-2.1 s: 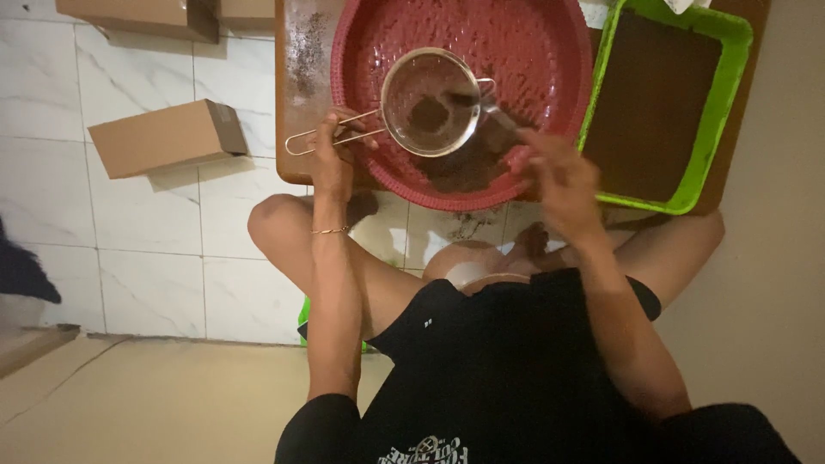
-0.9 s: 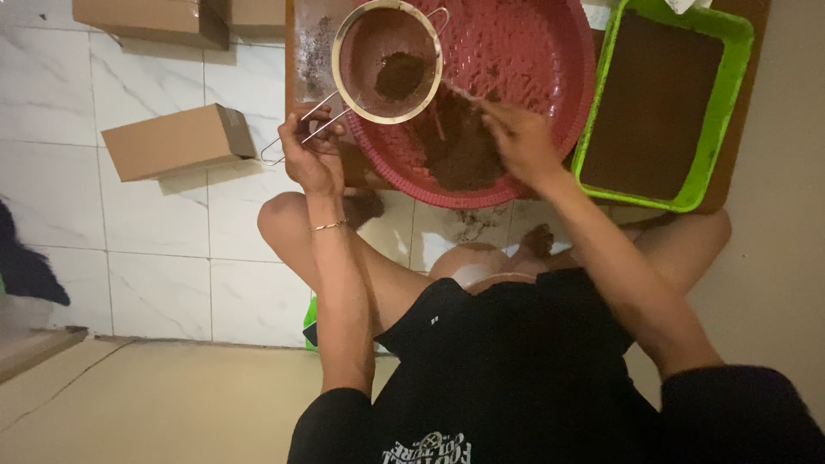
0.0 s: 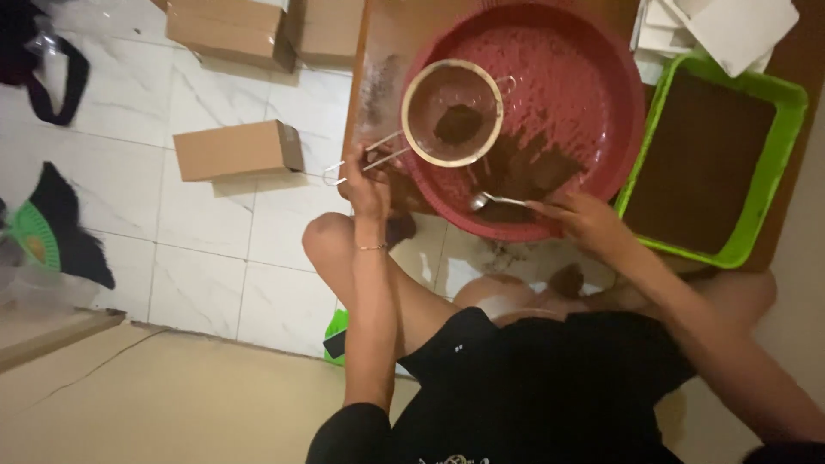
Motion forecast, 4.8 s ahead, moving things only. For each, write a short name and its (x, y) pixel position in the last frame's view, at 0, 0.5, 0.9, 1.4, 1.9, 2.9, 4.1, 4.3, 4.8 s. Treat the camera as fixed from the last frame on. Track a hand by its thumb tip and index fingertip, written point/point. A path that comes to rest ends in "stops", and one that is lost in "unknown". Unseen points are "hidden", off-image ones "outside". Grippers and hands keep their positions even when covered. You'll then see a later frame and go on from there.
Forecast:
round metal mesh sieve: (452, 113) (453, 112) (467, 119) (475, 131) (477, 129) (485, 140) (484, 141) (491, 134) (493, 151)
metal spoon: (505, 200) (536, 170) (556, 142) (588, 151) (593, 175) (554, 200) (587, 196) stops
left hand: (354, 146)/(371, 150) (357, 140)/(373, 142) (371, 143)/(382, 145) (384, 149)/(402, 149) (385, 150)/(404, 153) (398, 149)/(418, 150) (401, 148)/(414, 149) (404, 150)/(422, 148) (406, 176)/(420, 171)
right hand: (556, 218)/(534, 203) (571, 196)/(559, 177) (578, 179)/(568, 159) (611, 192)/(608, 170) (608, 209)/(606, 188) (580, 234)/(575, 214) (563, 282)/(587, 260) (564, 309)/(570, 284) (622, 297)/(625, 285)

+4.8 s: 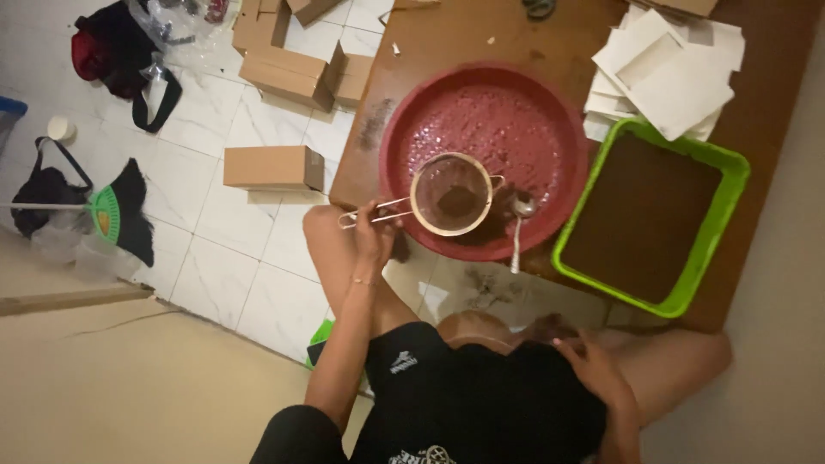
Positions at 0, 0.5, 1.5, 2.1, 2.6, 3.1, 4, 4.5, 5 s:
round metal mesh sieve: (451, 193) (499, 192) (544, 214) (477, 201) (555, 201) (656, 185) (700, 185) (713, 191) (709, 186)
left hand: (372, 204)/(385, 201) (418, 220)/(431, 214) (456, 230)/(474, 238) (397, 236)/(412, 237) (460, 208)/(478, 215) (543, 170)/(561, 174) (581, 155)/(596, 165) (593, 155)/(607, 165) (589, 160)/(608, 173)
right hand: (559, 348)/(566, 338) (641, 335)/(647, 327) (624, 328)/(620, 334) (481, 269)/(476, 283) (617, 264)/(616, 244) (758, 207)/(776, 162) (806, 195)/(812, 154) outside (820, 211)/outside

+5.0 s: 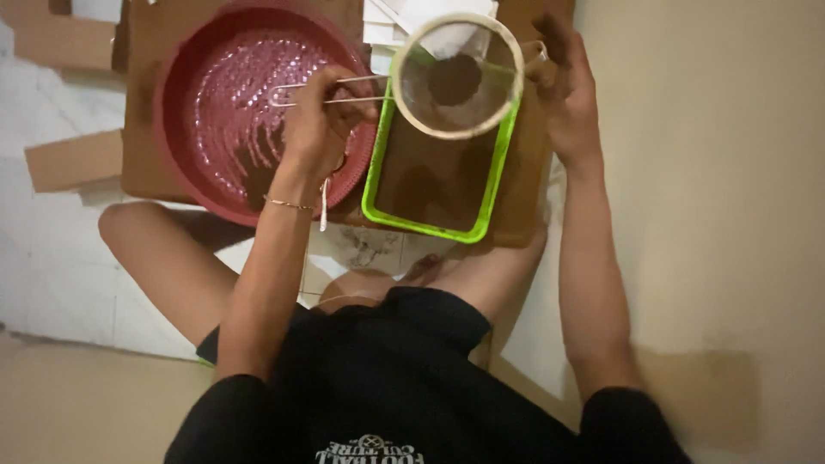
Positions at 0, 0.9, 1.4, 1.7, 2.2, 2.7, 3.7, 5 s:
round metal mesh sieve: (458, 76) (478, 69) (484, 78) (486, 88) (483, 73) (485, 83) (466, 88) (460, 91)
left hand: (333, 74)/(356, 84) (359, 63)/(380, 79) (362, 53)/(380, 64) (367, 55)/(384, 66) (363, 53)/(384, 66) (360, 56)/(380, 65) (354, 87)/(370, 93) (341, 80)/(362, 92)
right hand: (537, 73)/(544, 21) (552, 90)/(550, 36) (548, 93)/(557, 41) (552, 99)/(559, 48) (555, 103)/(557, 51) (538, 86)/(553, 37) (528, 83)/(541, 26) (524, 110)/(556, 23)

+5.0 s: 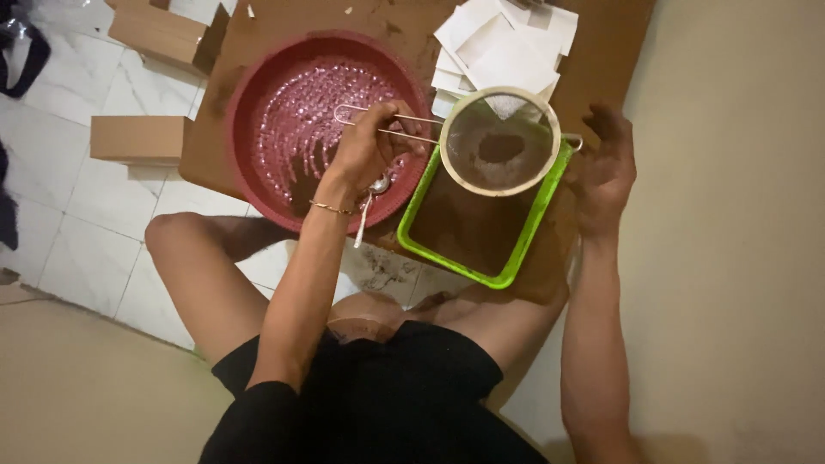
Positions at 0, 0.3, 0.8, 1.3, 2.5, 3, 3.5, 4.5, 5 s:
round metal mesh sieve: (500, 142) (510, 150) (498, 155) (501, 157) (498, 168) (489, 174) (373, 156) (238, 120) (241, 113)
metal spoon: (367, 209) (367, 209) (367, 209) (367, 209) (367, 209) (367, 209) (367, 209) (367, 209) (363, 183)
left hand: (395, 105)/(410, 120) (403, 108)/(416, 120) (402, 109)/(413, 129) (404, 102)/(414, 118) (401, 111)/(413, 129) (392, 137)/(405, 150) (302, 170)/(300, 151) (169, 116)/(198, 125) (155, 112)/(188, 118)
right hand: (555, 173)/(604, 104) (555, 181)/(601, 103) (556, 176)/(597, 107) (547, 192)/(594, 101) (540, 190)/(579, 113) (548, 194)/(566, 146) (380, 292)/(382, 285) (341, 205)/(360, 217) (349, 212)/(360, 226)

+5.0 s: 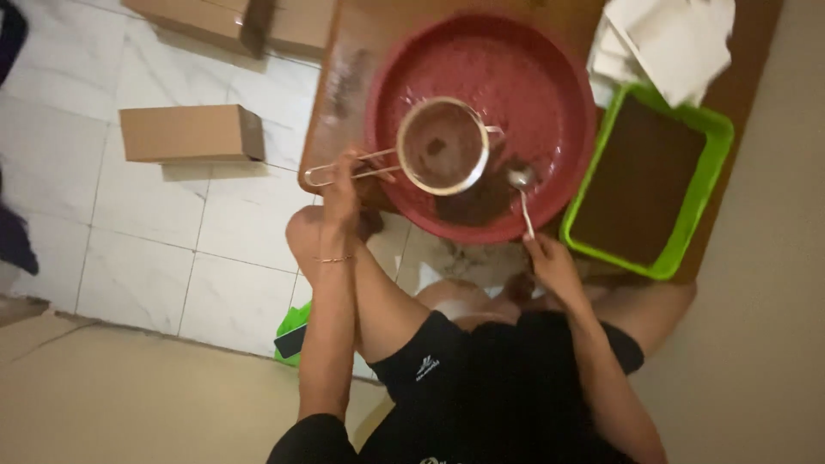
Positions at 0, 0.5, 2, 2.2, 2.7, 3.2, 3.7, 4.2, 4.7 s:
round metal mesh sieve: (442, 146) (420, 129) (421, 121) (411, 115) (410, 102) (415, 118) (406, 117) stops
metal spoon: (523, 201) (527, 204) (509, 130) (503, 193) (446, 160) (469, 150) (478, 148) (492, 180) (497, 188)
left hand: (356, 151)/(374, 149) (331, 151)/(348, 160) (332, 143)/(343, 146) (324, 148)/(338, 152) (318, 147)/(340, 150) (318, 154)/(342, 159) stops
right hand: (527, 239)/(525, 249) (546, 233)/(544, 241) (519, 169)/(525, 171) (512, 209)/(519, 213) (474, 186)/(465, 172) (487, 171)/(484, 162) (509, 173)/(501, 158) (525, 194)/(514, 182) (530, 204)/(518, 191)

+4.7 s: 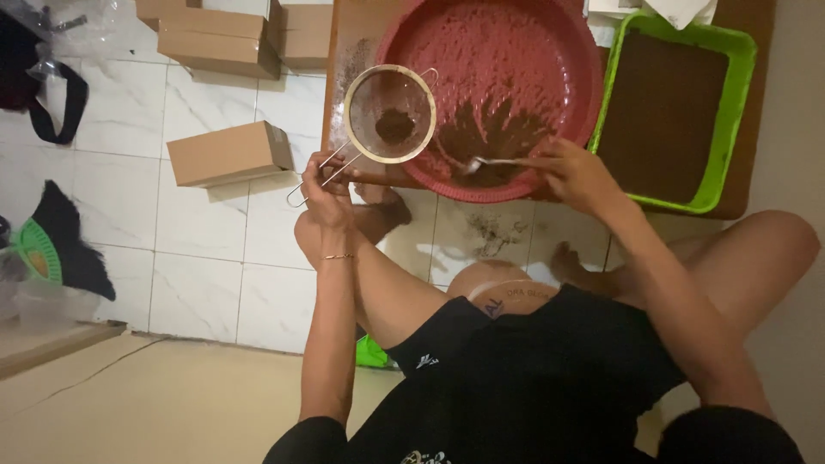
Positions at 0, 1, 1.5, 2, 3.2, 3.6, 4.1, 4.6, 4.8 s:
round metal mesh sieve: (389, 113) (406, 121) (409, 116) (437, 136) (595, 105) (706, 92) (772, 144) (809, 156) (813, 147)
metal spoon: (500, 161) (525, 124) (521, 199) stops
left hand: (308, 162)/(334, 166) (329, 163)/(353, 166) (339, 134)/(358, 143) (367, 186)/(384, 175) (456, 112)/(480, 112) (546, 69)/(569, 73) (632, 78)/(655, 100) (683, 80)/(702, 104) (683, 80)/(705, 102)
right hand: (539, 171)/(522, 159) (553, 143)/(547, 133) (519, 212)/(547, 180) (603, 223)/(622, 199) (720, 184)/(742, 141) outside outside outside outside

